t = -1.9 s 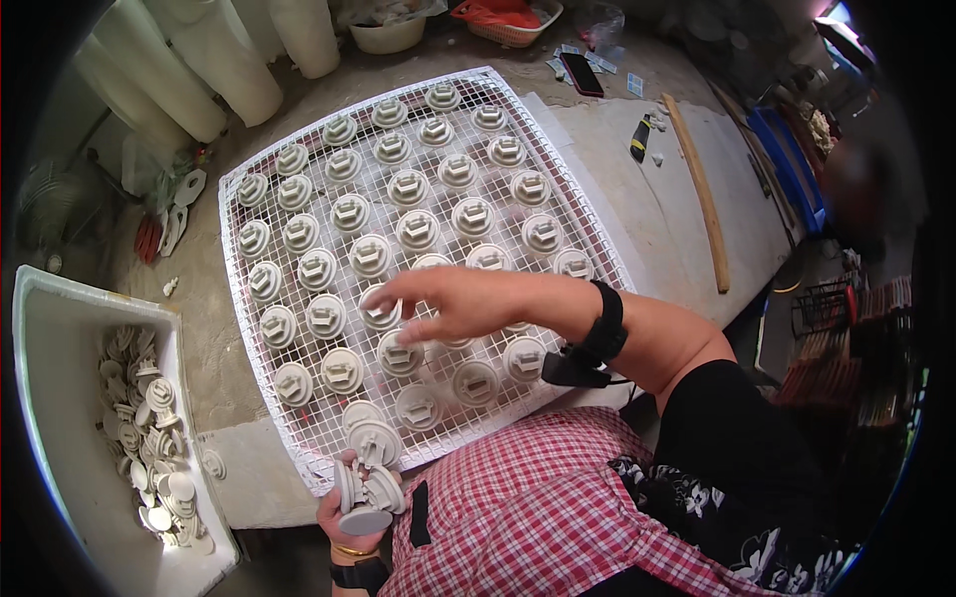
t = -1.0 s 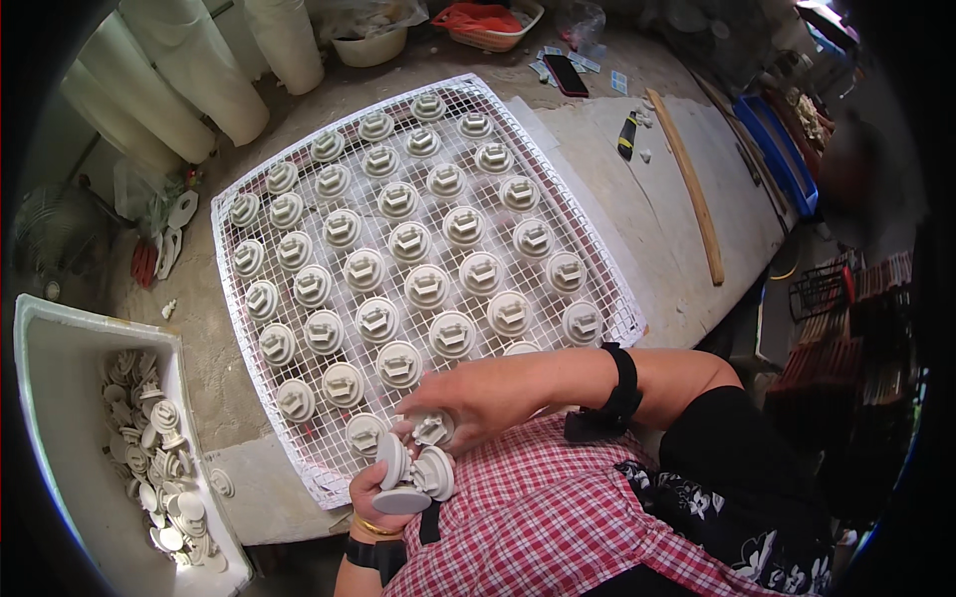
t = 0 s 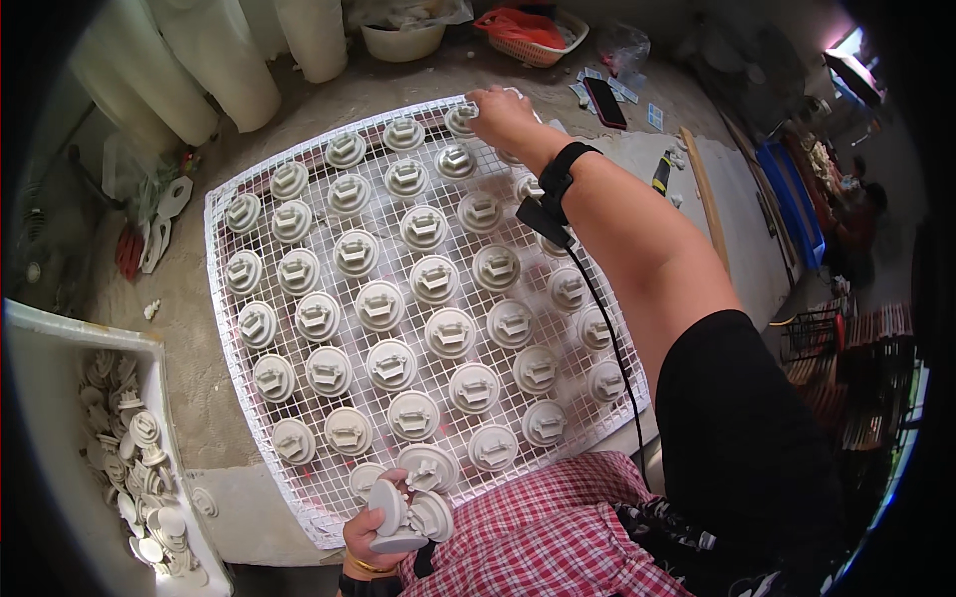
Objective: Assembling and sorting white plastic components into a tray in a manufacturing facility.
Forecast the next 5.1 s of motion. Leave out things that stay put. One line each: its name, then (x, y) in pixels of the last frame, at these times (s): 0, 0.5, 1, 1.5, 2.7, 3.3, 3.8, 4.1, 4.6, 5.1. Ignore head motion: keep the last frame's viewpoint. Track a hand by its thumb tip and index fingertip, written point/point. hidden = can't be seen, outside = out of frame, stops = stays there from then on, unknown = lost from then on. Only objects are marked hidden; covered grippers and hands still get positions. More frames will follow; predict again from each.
left hand: (375, 509)/(397, 469) (379, 507)/(404, 469) (381, 509)/(405, 469) (385, 508)/(410, 467) (377, 519)/(399, 469) (374, 513)/(398, 466) (394, 513)/(420, 470) stops
right hand: (477, 118)/(471, 100) (465, 122)/(458, 109) (463, 121)/(457, 102) (413, 170)/(411, 157) (473, 496)/(445, 464) (523, 394)/(519, 357) (565, 294)/(571, 266) (564, 264)/(572, 235) (513, 156)/(517, 137) (519, 147)/(527, 128)

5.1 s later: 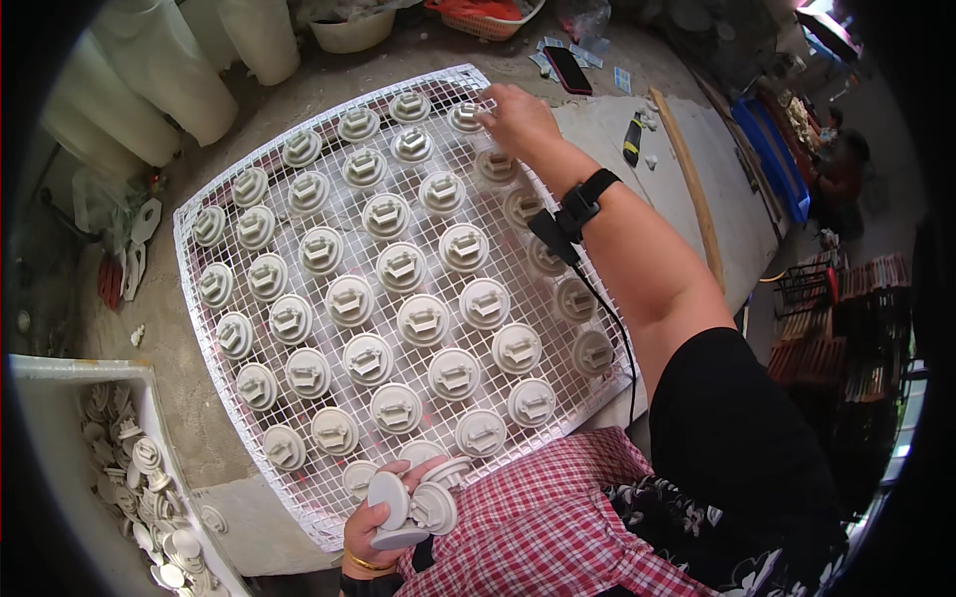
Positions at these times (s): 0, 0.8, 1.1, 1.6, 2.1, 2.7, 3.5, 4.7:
small bunch of white round plastic parts: (412, 503) (416, 508) (418, 510) (422, 512) (415, 510) (347, 556) (211, 554) (172, 448)
right hand: (477, 124)/(484, 103) (516, 186)/(518, 154) (521, 214)/(524, 181) (547, 261)/(545, 229) (572, 294)/(573, 261) (586, 328)/(587, 292) (636, 306)/(636, 284) (646, 397)/(649, 380)

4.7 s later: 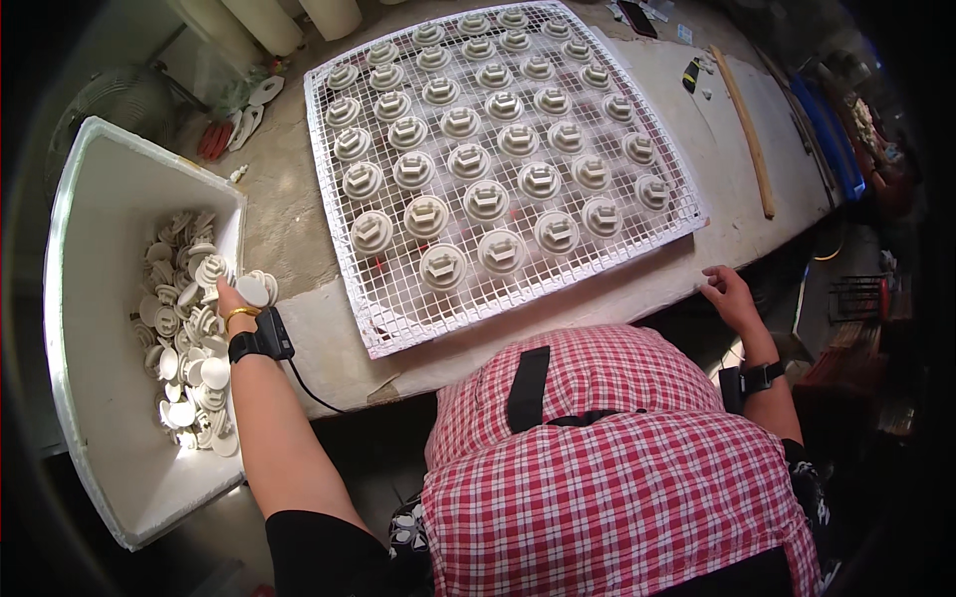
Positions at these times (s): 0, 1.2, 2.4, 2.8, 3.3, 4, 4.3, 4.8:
small bunch of white round plastic parts: (239, 284) (268, 277) stops
white mesh tray: hidden hidden (691, 491) (691, 491) (691, 491) (689, 480) (690, 469) (684, 454)
left hand: (217, 272)/(236, 279) (370, 306)/(341, 293) (380, 232)/(357, 216) (451, 264)/(435, 242) (538, 348)/(528, 325) (584, 446)/(573, 430) (575, 457)/(564, 444) (566, 449)/(559, 442)
right hand: (705, 290)/(708, 274) (664, 411)/(666, 403) (579, 501)/(581, 502) (556, 538)/(552, 542) (616, 521)/(611, 520) (679, 531)/(678, 518) (672, 519)/(672, 506) (687, 504)/(686, 497)

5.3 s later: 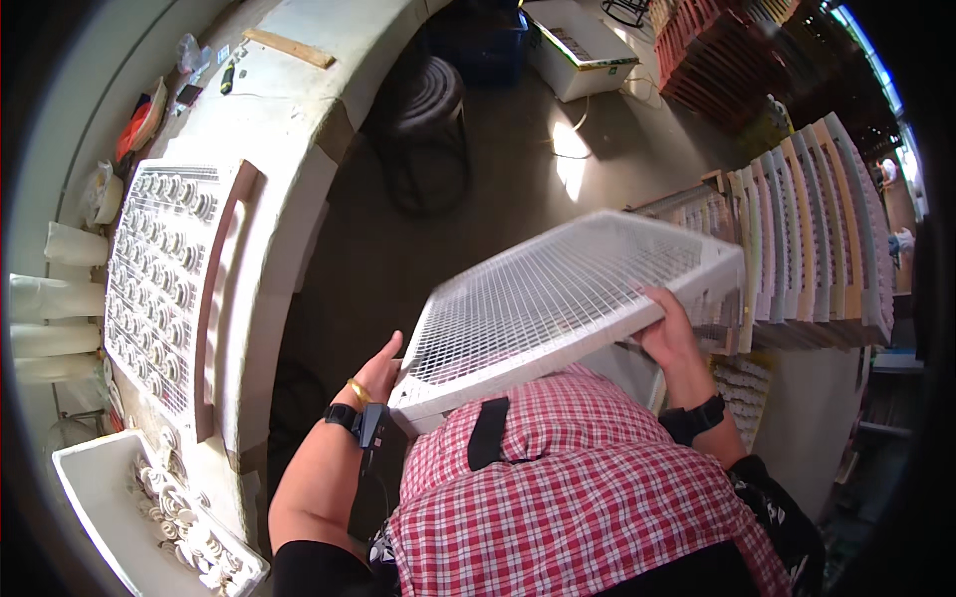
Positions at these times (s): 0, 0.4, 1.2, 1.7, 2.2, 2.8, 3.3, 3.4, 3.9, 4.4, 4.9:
white mesh tray: (553, 303) (635, 200) (243, 137) (131, 278) (138, 309) (150, 296) (150, 287) (144, 290) (142, 297) (136, 296) (139, 289)
left hand: (399, 332)/(437, 366) (430, 272)/(454, 286) (189, 340)/(185, 333) (142, 430)/(147, 427) (147, 424)/(154, 421) (151, 430)/(159, 423) (153, 423)/(161, 418) (150, 426)/(157, 421) (163, 407)/(174, 412) stops
right hand: (652, 288)/(633, 283) (778, 294)/(755, 237) (480, 107)/(449, 80) (196, 215)/(191, 201) (181, 240)/(182, 229) (204, 248)/(212, 259) (204, 241)/(212, 253) (198, 244)/(206, 258) (230, 211)/(243, 230) (232, 220)/(246, 238) (235, 223)/(245, 237)

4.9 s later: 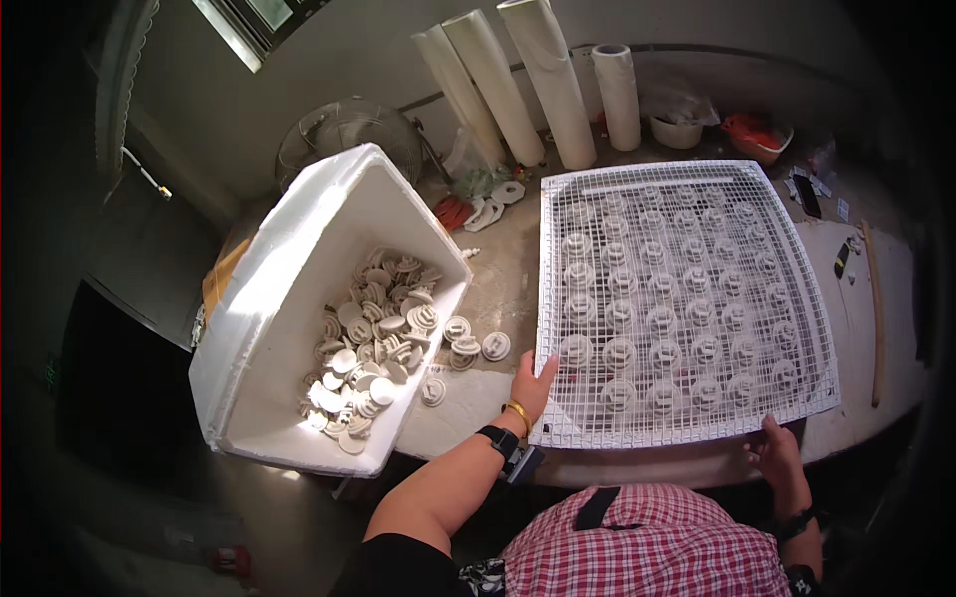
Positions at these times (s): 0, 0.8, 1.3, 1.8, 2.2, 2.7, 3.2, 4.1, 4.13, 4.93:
small bunch of white round plastic parts: (471, 343) (471, 343) (475, 344) (462, 338) (458, 345) (477, 339) (638, 322) hidden hidden (597, 317)
white mesh tray: (687, 298) (644, 269) stops
white round plastic part: (433, 391) (429, 389) (442, 403) (455, 357) (451, 364) hidden hidden hidden hidden hidden
left hand: (555, 358)/(543, 351) (451, 409)/(445, 384) (459, 418)/(450, 396) (446, 348)/(463, 346) (447, 348)/(468, 341) (463, 344)/(490, 341) (635, 330)/(657, 335) (399, 382)/(425, 385) (397, 378)/(424, 382) (387, 361)/(425, 351)
right hand: (770, 414)/(756, 420) (491, 374)/(503, 355) (510, 341)/(511, 326) (453, 321)/(471, 310) (443, 336)/(462, 326) (465, 343)/(488, 317) (682, 307)/(688, 299) (496, 284)/(501, 255) (478, 289)/(486, 264) (419, 275)/(445, 270)

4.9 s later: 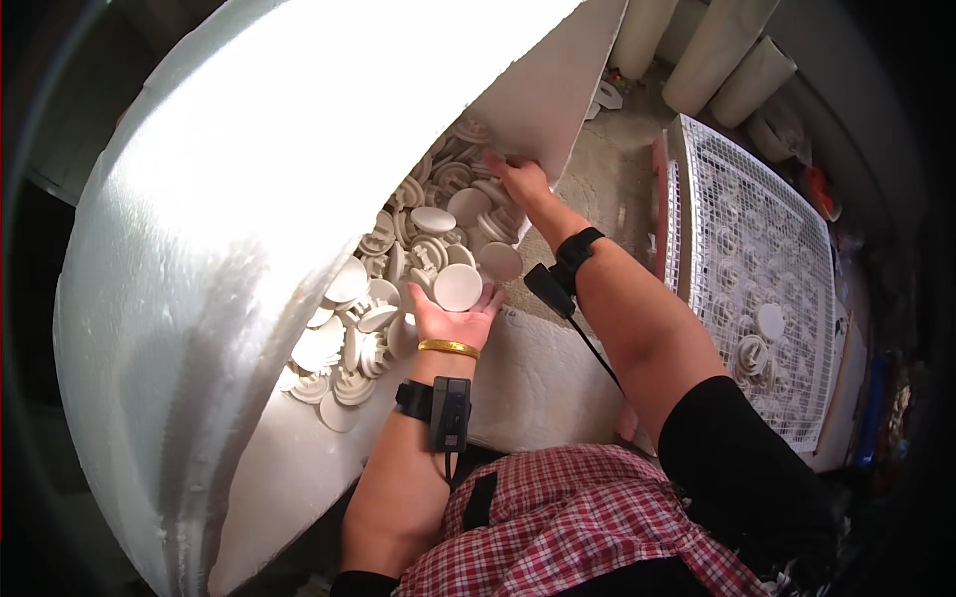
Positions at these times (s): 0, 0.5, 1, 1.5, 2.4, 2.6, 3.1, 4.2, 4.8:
large bunch of white round plastic parts: (466, 251) (460, 246) (451, 247) (449, 258) hidden hidden hidden (461, 259) (716, 270)
left hand: (405, 279)/(457, 270) (403, 274)/(442, 256) (401, 273)/(436, 255) (399, 277)/(438, 265) (385, 281)/(422, 248) (317, 341)/(343, 302) (287, 430)/(297, 391) (410, 274)/(462, 248) (668, 257)/(702, 262)
right hand: (480, 158)/(503, 161) (482, 160)/(477, 168) (463, 174)/(463, 180) (465, 180)/(445, 199) (443, 183)/(429, 196) (423, 199)/(409, 214) (412, 208)/(403, 224) (479, 187)/(460, 203) (764, 225)/(735, 220)

